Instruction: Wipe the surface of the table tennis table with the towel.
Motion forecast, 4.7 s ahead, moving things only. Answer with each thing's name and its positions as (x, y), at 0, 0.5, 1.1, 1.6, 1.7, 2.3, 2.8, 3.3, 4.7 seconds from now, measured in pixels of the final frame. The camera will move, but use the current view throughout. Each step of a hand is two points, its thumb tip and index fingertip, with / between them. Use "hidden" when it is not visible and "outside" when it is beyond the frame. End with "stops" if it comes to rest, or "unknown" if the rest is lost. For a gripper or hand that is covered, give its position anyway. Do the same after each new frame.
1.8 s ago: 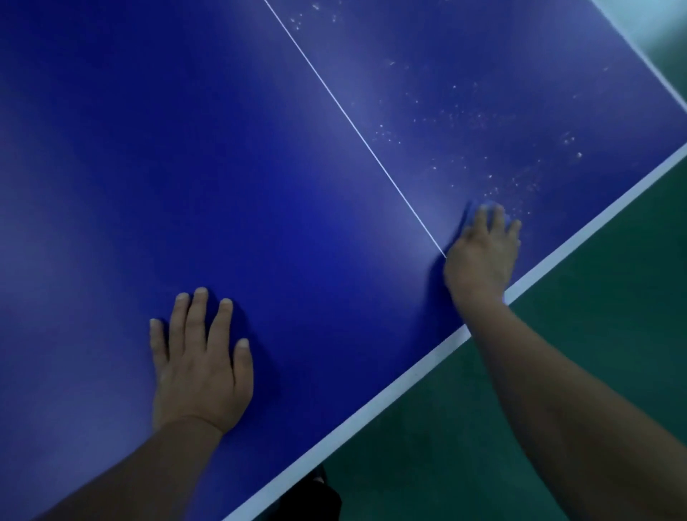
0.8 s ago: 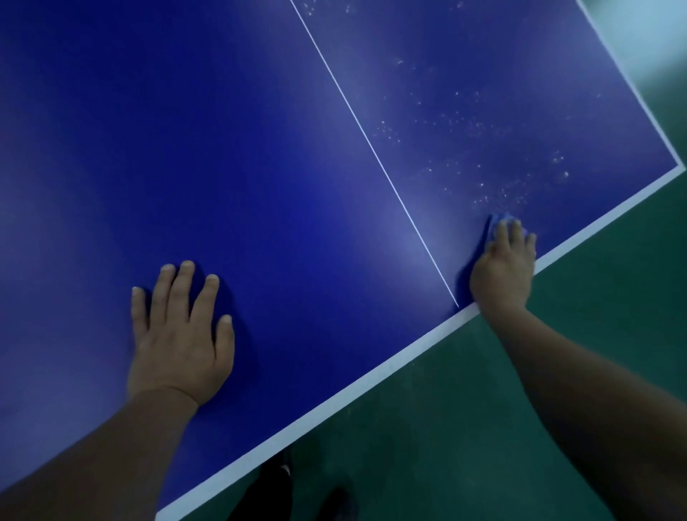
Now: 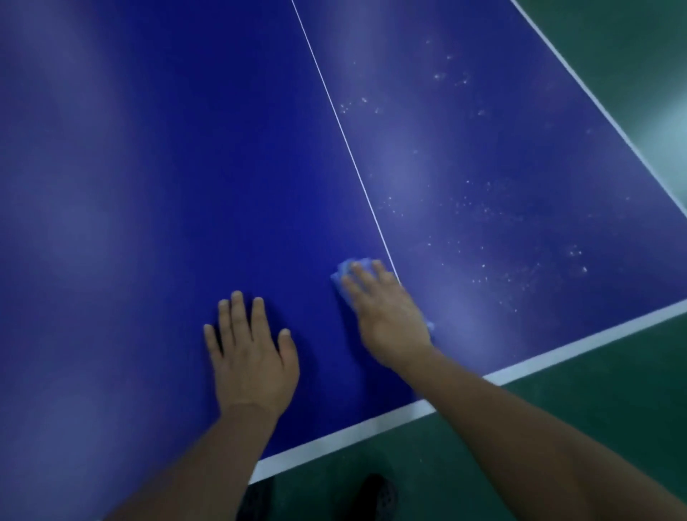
blue towel: (363, 285) (302, 232) (404, 165) (357, 155) (430, 131) (450, 180) (459, 224) (507, 265) (417, 292)
left hand: (280, 329)/(251, 299) (294, 324)/(267, 301) (292, 326)/(265, 302) (293, 324)/(266, 302) (294, 323)/(266, 302) (295, 322)/(264, 300) stops
right hand: (372, 307)/(345, 276) (313, 253)/(284, 231) (405, 176)/(386, 161) (362, 166)/(343, 153) (429, 144)/(422, 131) (452, 189)/(437, 173) (462, 235)/(445, 217) (512, 279)/(495, 251) (425, 314)/(402, 290)

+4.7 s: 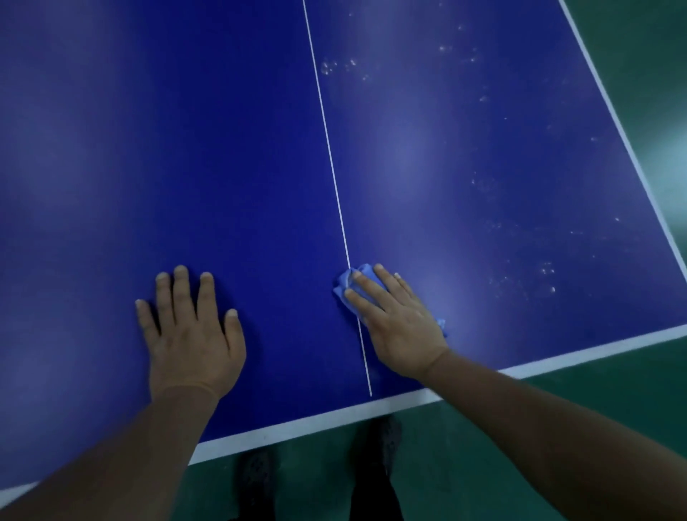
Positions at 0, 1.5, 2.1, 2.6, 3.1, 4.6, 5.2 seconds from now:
blue towel: (368, 291) (355, 64) (379, 61) (399, 83) (434, 168) (460, 71) (463, 227)
left hand: (227, 311)/(198, 278) (304, 162)/(282, 152) (306, 159)/(282, 152) (306, 160)/(282, 151) (308, 157)/(283, 149) (308, 158)/(282, 147) (315, 157)/(285, 146)
right hand: (373, 316)/(352, 287) (363, 81)/(340, 62) (380, 76)/(362, 58) (401, 98)/(386, 78) (442, 180)/(416, 172) (455, 80)/(443, 65) (476, 240)/(449, 234)

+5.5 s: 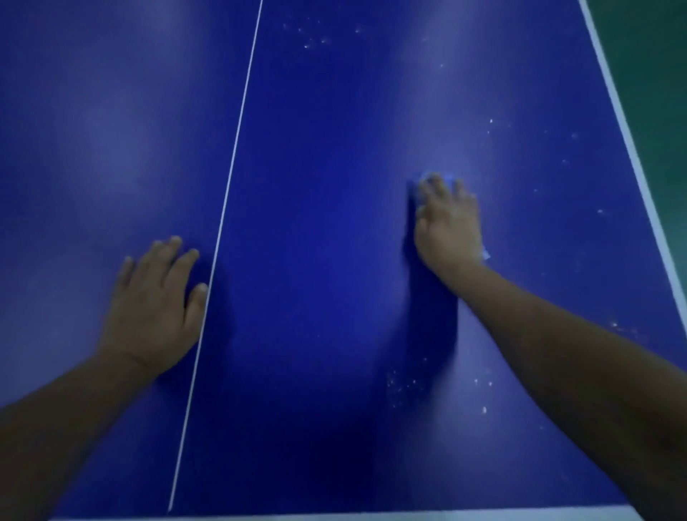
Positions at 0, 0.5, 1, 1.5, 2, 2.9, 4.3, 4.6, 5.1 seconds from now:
blue towel: (440, 198) (428, 205) (442, 257) (465, 340) (468, 369) (320, 481) (661, 443) (582, 439) outside
left hand: (198, 285)/(185, 257) (168, 451)/(159, 406) (165, 467)/(156, 414) (163, 471)/(157, 412) (164, 472)/(157, 411) (157, 469)/(156, 411) (450, 505)/(420, 442) (468, 475)/(429, 417) (470, 471)/(427, 419)
right hand: (426, 207)/(417, 179) (418, 212)/(408, 187) (437, 262)/(421, 238) (459, 349)/(447, 316) (463, 381)/(452, 344) (338, 512)/(292, 487) (654, 475)/(632, 420) (593, 476)/(564, 418) (685, 474)/(663, 429)

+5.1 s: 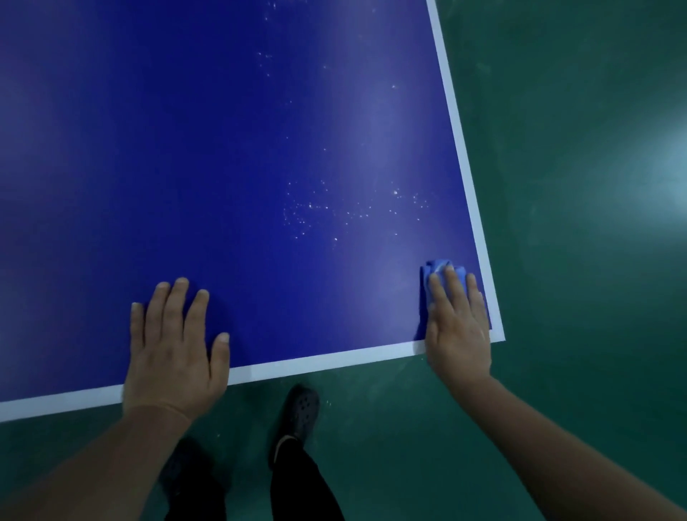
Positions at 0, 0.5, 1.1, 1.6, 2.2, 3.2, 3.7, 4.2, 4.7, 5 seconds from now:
blue towel: (449, 288) (455, 289) (407, 176) (410, 182) (467, 178) (458, 272) (412, 255) (438, 201) (352, 221) (199, 210)
left hand: (220, 333)/(191, 298) (221, 332)/(191, 296) (217, 331)/(192, 294) (221, 328)/(197, 301) (222, 331)/(197, 302) (222, 334)/(198, 299) (219, 333)/(195, 297) (278, 313)/(232, 292) (287, 305)/(249, 297) (282, 308)/(245, 298)
right hand: (441, 311)/(435, 280) (443, 312)/(445, 280) (403, 202)/(393, 173) (410, 206)/(394, 173) (465, 196)/(458, 165) (454, 292)/(445, 257) (408, 276)/(397, 245) (437, 225)/(414, 192) (366, 243)/(332, 219) (212, 233)/(165, 208)

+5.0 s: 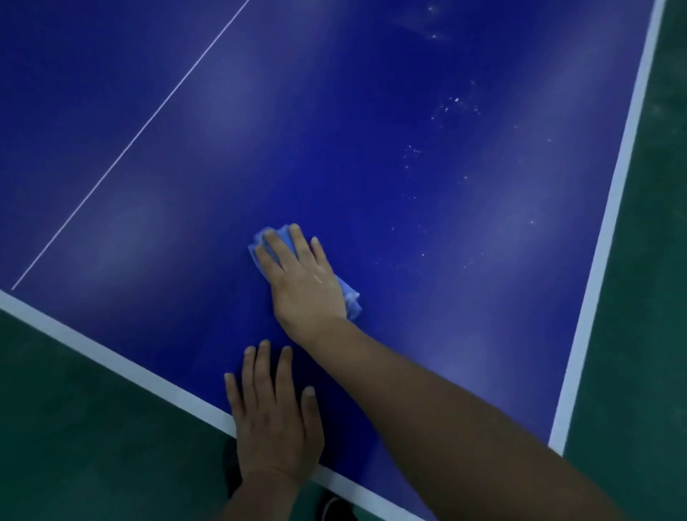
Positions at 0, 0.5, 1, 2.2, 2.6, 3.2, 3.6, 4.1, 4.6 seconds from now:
blue towel: (287, 258) (459, 269) (513, 279) (470, 421) (497, 250) (422, 87) (358, 184) (327, 187) (426, 171)
left hand: (303, 384)/(280, 352) (310, 385)/(285, 352) (314, 383)/(285, 352) (313, 387)/(286, 352) (312, 383)/(284, 356) (380, 301)/(335, 289) stops
right hand: (286, 282)/(263, 244) (451, 301)/(446, 253) (514, 309)/(497, 264) (468, 452)/(447, 407) (490, 269)/(480, 243) (428, 102)/(406, 81) (375, 199)/(337, 195) (347, 203)/(310, 199) (442, 184)/(407, 178)

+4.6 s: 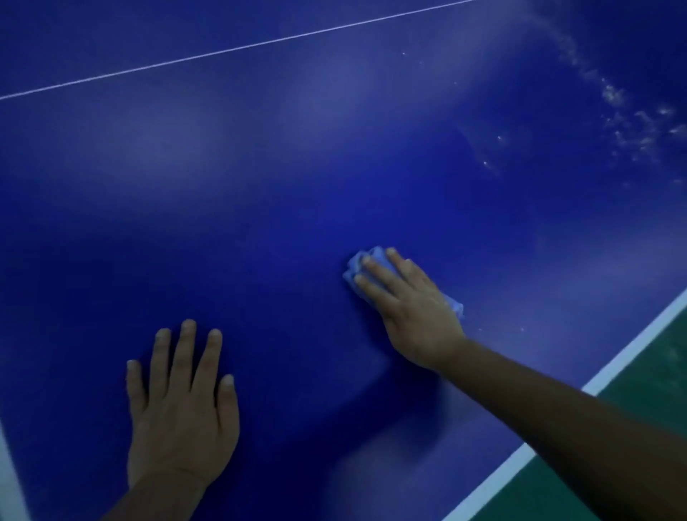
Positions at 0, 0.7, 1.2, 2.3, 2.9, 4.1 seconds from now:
blue towel: (383, 277) (513, 272) (545, 323) (471, 372) (456, 307) (515, 294)
left hand: (228, 374)/(209, 334) (225, 376)/(208, 330) (226, 377)/(208, 329) (243, 394)/(241, 346) (357, 380)/(317, 343) (434, 366)/(396, 334)
right hand: (389, 300)/(361, 270) (510, 289)/(497, 260) (539, 343)/(534, 307) (463, 394)/(452, 359) (466, 334)/(432, 304) (531, 318)/(496, 296)

